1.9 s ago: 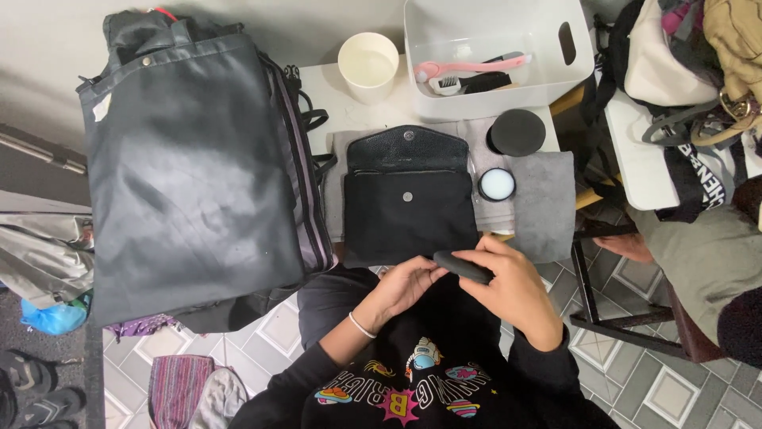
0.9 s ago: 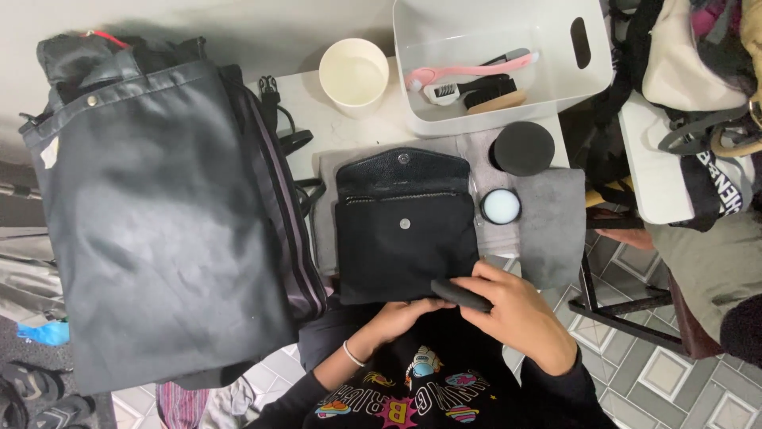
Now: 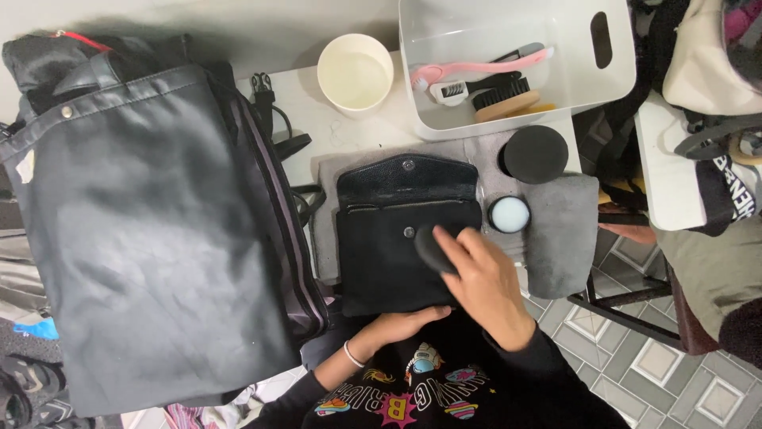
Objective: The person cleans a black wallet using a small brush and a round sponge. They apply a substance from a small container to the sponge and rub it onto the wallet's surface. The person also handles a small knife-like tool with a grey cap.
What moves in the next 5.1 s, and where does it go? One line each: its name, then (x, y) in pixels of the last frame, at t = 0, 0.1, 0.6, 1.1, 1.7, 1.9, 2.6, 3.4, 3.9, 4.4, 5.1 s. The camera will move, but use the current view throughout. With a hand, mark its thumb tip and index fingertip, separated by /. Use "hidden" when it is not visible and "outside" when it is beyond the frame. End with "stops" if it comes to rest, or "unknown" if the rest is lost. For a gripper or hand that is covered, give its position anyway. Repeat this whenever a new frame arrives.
round black sponge: (436, 249) (437, 244) (422, 255) (422, 247) (404, 238) (402, 241) (417, 230) (425, 245) (425, 247) (391, 244) (362, 261)
left hand: (452, 308)/(451, 290) (454, 308)/(450, 294) (457, 309)/(452, 293) (454, 311)/(451, 288) (436, 318)/(451, 308) (445, 323)/(429, 329) (365, 239)/(374, 202) (366, 243)/(371, 203) (369, 245)/(371, 208) (372, 255)/(358, 227) (386, 306)/(324, 267)
right hand: (446, 265)/(437, 233) (448, 268)/(438, 232) (427, 274)/(417, 242) (427, 260)/(418, 235) (405, 250)/(400, 230) (414, 266)/(399, 230) (423, 240)/(414, 222) (426, 262)/(427, 233) (428, 266)/(428, 237) (403, 261)/(391, 232) (380, 274)/(365, 252)

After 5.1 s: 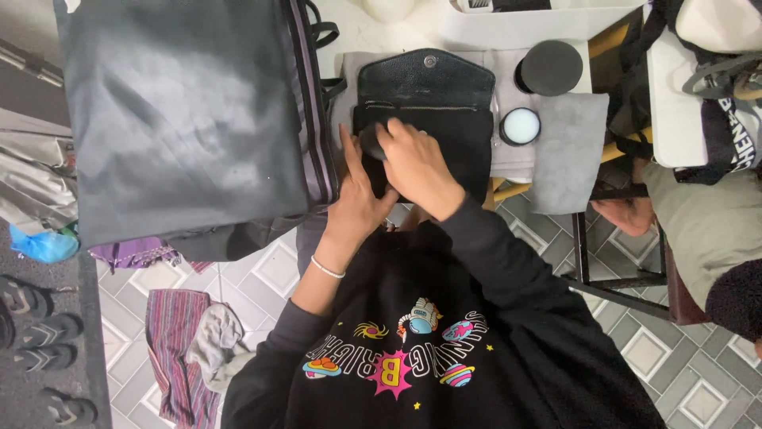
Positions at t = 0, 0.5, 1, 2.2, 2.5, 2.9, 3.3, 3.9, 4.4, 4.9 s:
round black sponge: (376, 142) (459, 137) (473, 144) (443, 161) (387, 177) (389, 202) (386, 197) (381, 199) (375, 203) (373, 204)
left hand: (395, 187)/(342, 128) (413, 175)/(383, 134) (432, 151)/(434, 115) (396, 219)/(390, 224) (376, 193)/(376, 177) (366, 187)/(375, 173) (358, 182)/(369, 176) (358, 176)/(385, 174) (359, 181)/(364, 183) (363, 181)/(372, 186)
right hand: (392, 158)/(381, 133) (468, 155)/(468, 126) (477, 164)/(483, 132) (443, 186)/(457, 146) (408, 193)/(393, 161) (405, 212)/(403, 210) (402, 209)/(397, 209) (394, 200)/(382, 188) (386, 201)/(382, 198) (388, 202)/(384, 200)

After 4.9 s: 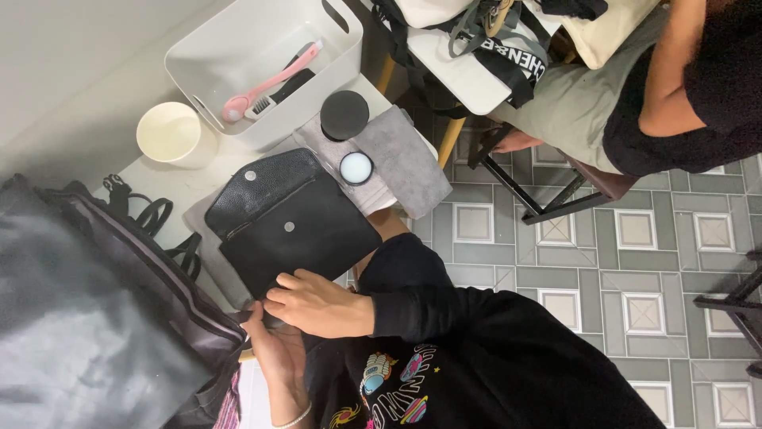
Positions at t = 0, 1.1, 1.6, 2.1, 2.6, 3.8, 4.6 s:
round black sponge: (275, 318) (273, 315) (275, 315) (268, 312) (271, 312) (255, 279) (255, 289)
left hand: (259, 304)/(268, 301) (258, 312)/(273, 299) (259, 309)/(280, 305) (251, 311)/(273, 284) (247, 306)/(279, 293) (245, 298)/(277, 272) (239, 302)/(285, 267)
right hand: (287, 307)/(282, 308) (279, 307)/(271, 304) (284, 306)/(278, 310) (271, 300)/(262, 305) (277, 311)/(256, 310) (265, 277)/(244, 278) (265, 286)/(241, 288)

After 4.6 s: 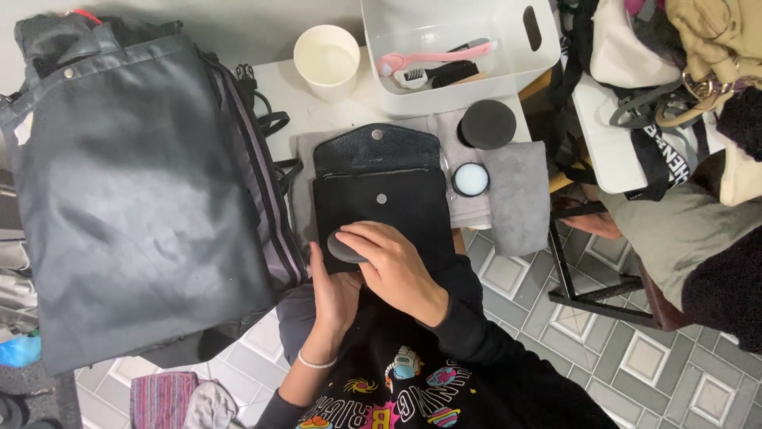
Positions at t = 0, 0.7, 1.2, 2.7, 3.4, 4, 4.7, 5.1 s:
round black sponge: (348, 245) (361, 232) (401, 228) (442, 265) (351, 258) (398, 242) (439, 95) (429, 18)
left hand: (314, 244)/(362, 233) (318, 238)/(358, 226) (312, 240)/(353, 226) (395, 256)/(431, 256) (370, 284)/(375, 265) (381, 280)/(377, 263) (425, 103)/(405, 67) (414, 29)/(415, 6)
right hand: (357, 247)/(337, 238) (370, 235)/(349, 224) (413, 239)/(395, 220) (454, 279)/(436, 258) (366, 266)/(338, 255) (402, 245)/(390, 224) (462, 90)/(457, 57) (450, 14)/(438, 9)

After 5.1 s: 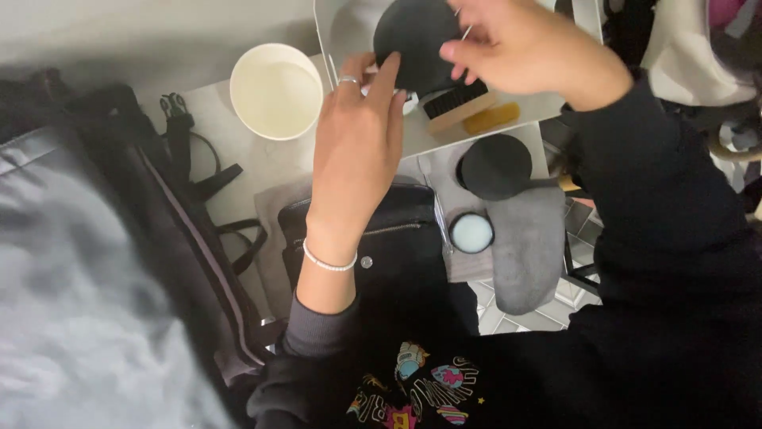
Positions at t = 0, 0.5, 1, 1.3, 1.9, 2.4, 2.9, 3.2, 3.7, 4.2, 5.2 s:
black thread snips: (461, 52) (461, 52) (472, 45) (498, 45) (464, 396) outside outside outside outside outside outside
grey plastic cap: (487, 40) (487, 40) (513, 39) (529, 39) (478, 285) (407, 387) (407, 402) (406, 395) (417, 395) stops
left hand: (395, 95)/(395, 57) (400, 98)/(385, 63) (433, 105)/(428, 66) (451, 126)/(446, 88) (419, 317)/(422, 307) outside outside outside outside outside outside
right hand: (449, 47)/(432, 30) (506, 41)/(481, 15) (503, 33)/(500, 33) (519, 27)/(525, 44) (538, 251)/(490, 237) (398, 413)/(388, 396) outside/(361, 399) outside/(360, 411) (413, 403)/(408, 404) (424, 408)/(413, 408) (427, 402)/(421, 398)

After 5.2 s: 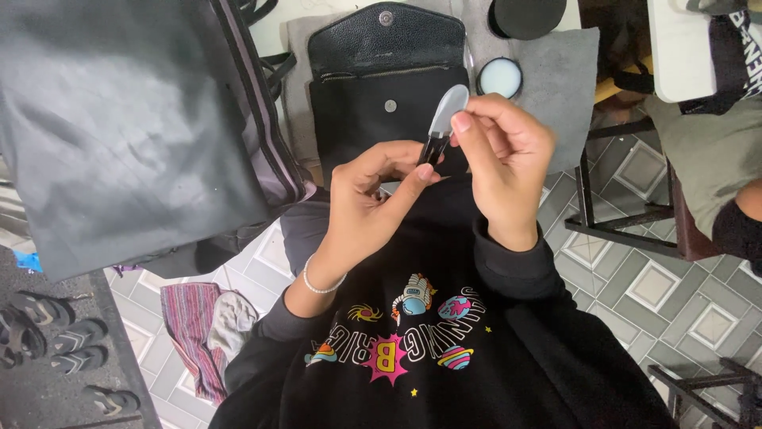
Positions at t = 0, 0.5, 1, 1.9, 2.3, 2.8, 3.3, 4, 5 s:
black thread snips: (432, 153) (439, 160) (441, 161) (435, 172) (434, 169) (434, 166) (433, 165) (430, 171) (423, 163)
grey plastic cap: (449, 110) (462, 109) (480, 92) (482, 102) (478, 102) (483, 99) (471, 101) (463, 108) (450, 116)
left hand: (435, 167)/(437, 150) (436, 170)/(437, 166) (429, 173)/(431, 171) (428, 189)/(441, 177) (427, 184)/(442, 178) (428, 184)/(441, 178) (428, 184)/(440, 179) (423, 184)/(437, 175) (413, 174)/(427, 163)
right hand: (457, 113)/(451, 115) (476, 110)/(465, 114) (495, 84)/(497, 77) (495, 94)/(497, 77) (489, 94)/(491, 77) (495, 91)/(498, 75) (483, 93)/(485, 74) (474, 100)/(473, 82) (455, 109)/(453, 93)

